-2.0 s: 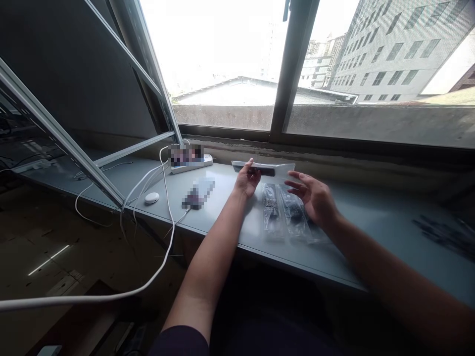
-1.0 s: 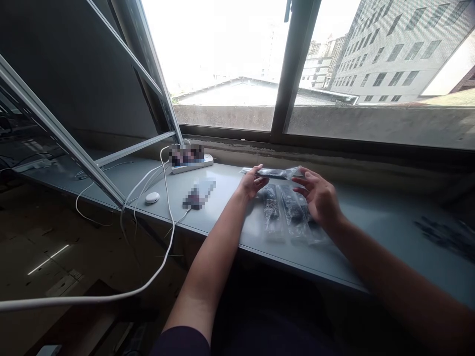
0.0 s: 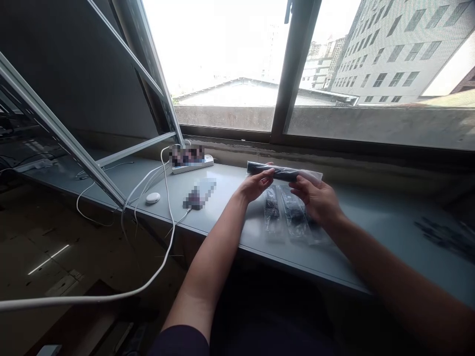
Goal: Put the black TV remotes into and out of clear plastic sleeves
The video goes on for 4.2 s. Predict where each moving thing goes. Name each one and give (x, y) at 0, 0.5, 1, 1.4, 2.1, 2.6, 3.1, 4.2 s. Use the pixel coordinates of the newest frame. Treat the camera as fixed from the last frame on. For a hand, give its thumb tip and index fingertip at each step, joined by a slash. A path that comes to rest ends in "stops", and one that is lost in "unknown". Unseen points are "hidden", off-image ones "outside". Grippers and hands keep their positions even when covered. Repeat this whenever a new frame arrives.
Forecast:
black remote in clear sleeve: (279, 172) (280, 179) (268, 196) (264, 200) (261, 203) (260, 206) stops
left hand: (271, 171)/(270, 161) (259, 160)/(262, 165) (264, 171)/(259, 170) (261, 177)/(252, 167) (265, 184)/(261, 170) (273, 188)/(274, 185) (271, 184)/(274, 186) (278, 182)/(278, 188)
right hand: (296, 176)/(298, 174) (289, 182)/(289, 178) (276, 202)/(272, 198) (269, 213)/(264, 212) (266, 225)/(260, 220) (269, 211)/(261, 207) (267, 210)/(258, 204) (273, 208)/(269, 193)

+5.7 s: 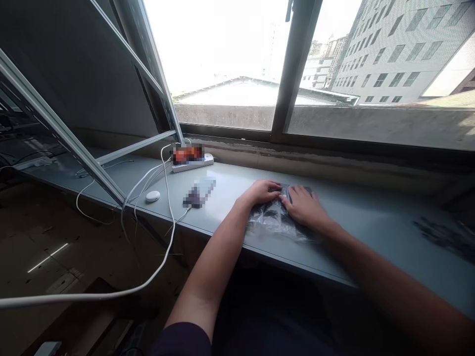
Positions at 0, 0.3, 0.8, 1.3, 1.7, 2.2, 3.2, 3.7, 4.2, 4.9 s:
black TV remote: (312, 198) (312, 198) (312, 198) (312, 198) (312, 198) (318, 206) (301, 200) (298, 201) (298, 201) (296, 196)
clear plastic sleeve: (315, 200) (315, 200) (315, 200) (315, 200) (315, 200) (321, 213) (305, 205) (304, 208) (303, 208) (300, 202)
left hand: (279, 193)/(283, 189) (278, 192)/(283, 189) (276, 192)/(283, 189) (277, 185)/(280, 184) (263, 178)/(265, 177) (270, 181)/(272, 181) (276, 171)/(279, 175) (279, 175)/(279, 180) (279, 173)/(276, 181) (276, 167)/(272, 183)
right hand: (281, 196)/(287, 189) (281, 197)/(283, 190) (279, 194)/(285, 189) (281, 193)/(284, 189) (307, 188)/(315, 188) (298, 201)/(310, 196) (288, 190)/(290, 197) stops

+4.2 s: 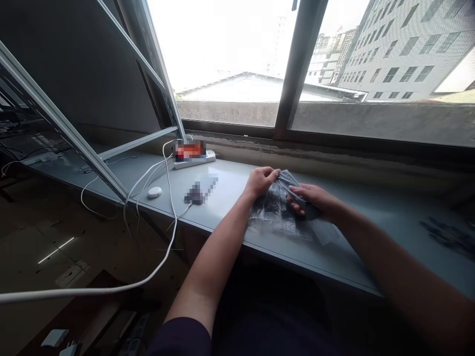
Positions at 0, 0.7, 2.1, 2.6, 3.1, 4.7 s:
black TV remote: (299, 197) (297, 192) (295, 193) (290, 187) (291, 197) (290, 194)
clear plastic sleeve: (305, 205) (301, 198) (295, 194) (281, 178) (280, 197) (275, 180)
left hand: (281, 170)/(278, 179) (278, 164)/(274, 181) (282, 167)/(267, 181) (282, 167)/(268, 182) (280, 167)/(266, 182) (284, 171)/(272, 184)

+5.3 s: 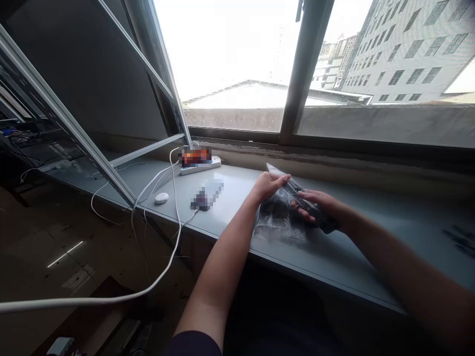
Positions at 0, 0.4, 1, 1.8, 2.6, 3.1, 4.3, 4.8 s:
black TV remote: (307, 204) (307, 199) (308, 201) (314, 199) (318, 197) (318, 195) (324, 192) (313, 195)
clear plastic sleeve: (293, 188) (287, 179) (284, 177) (267, 166) (270, 167) (272, 168) (278, 168) (273, 175)
left hand: (293, 176)/(282, 189) (286, 165)/(281, 180) (290, 169)/(279, 186) (266, 159)/(272, 165) (271, 161)/(283, 157) (258, 157)/(270, 155) (241, 158)/(243, 153) (271, 158)/(278, 166)
right hand: (296, 193)/(293, 203) (298, 191)/(294, 204) (298, 190)/(296, 203) (300, 189)/(296, 192) (303, 184)/(294, 183) (308, 182)/(298, 183) (319, 175)/(312, 178) (298, 189)/(299, 195)

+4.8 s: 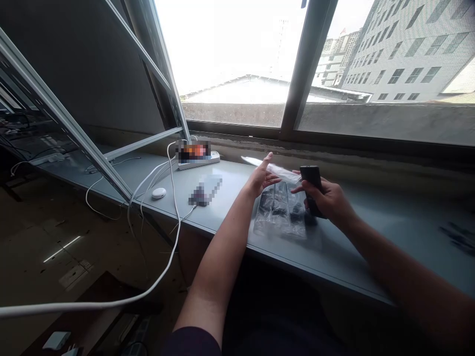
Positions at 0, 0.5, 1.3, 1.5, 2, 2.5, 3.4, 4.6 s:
black TV remote: (314, 191) (320, 189) (321, 193) (321, 192) (317, 191) (310, 191) (311, 182) (314, 180)
clear plastic sleeve: (273, 170) (247, 165) (234, 189) (234, 191) stops
left hand: (272, 153)/(278, 162) (254, 160)/(253, 158) (244, 180)/(240, 173) (251, 178)/(247, 171) (243, 188)/(249, 181) (289, 166)/(283, 159) (276, 167)/(278, 172) (280, 172)/(280, 180)
right hand: (299, 185)/(300, 191) (311, 172)/(303, 181) (321, 175)/(307, 176) (318, 177)/(308, 175) (315, 180)/(304, 174) (311, 177)/(298, 176) (316, 175)/(301, 175) (314, 175)/(302, 173)

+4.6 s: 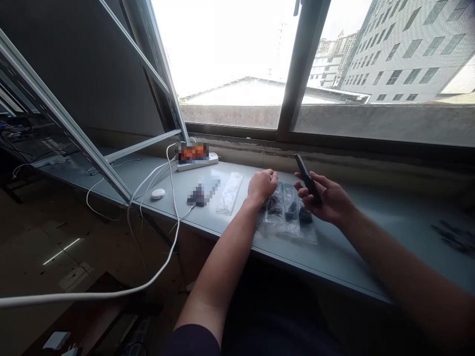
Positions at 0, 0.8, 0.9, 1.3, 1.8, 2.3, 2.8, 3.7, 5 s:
black TV remote: (308, 180) (306, 183) (306, 183) (310, 182) (307, 181) (305, 182) (314, 172) (316, 178) (307, 180)
right hand: (308, 175)/(297, 173) (306, 175)/(296, 174) (308, 175)/(295, 173) (310, 175)/(297, 173) (311, 176)/(298, 173) (305, 178)/(297, 175) (302, 181)/(305, 171) (314, 171)/(305, 172) (297, 185)/(303, 177)

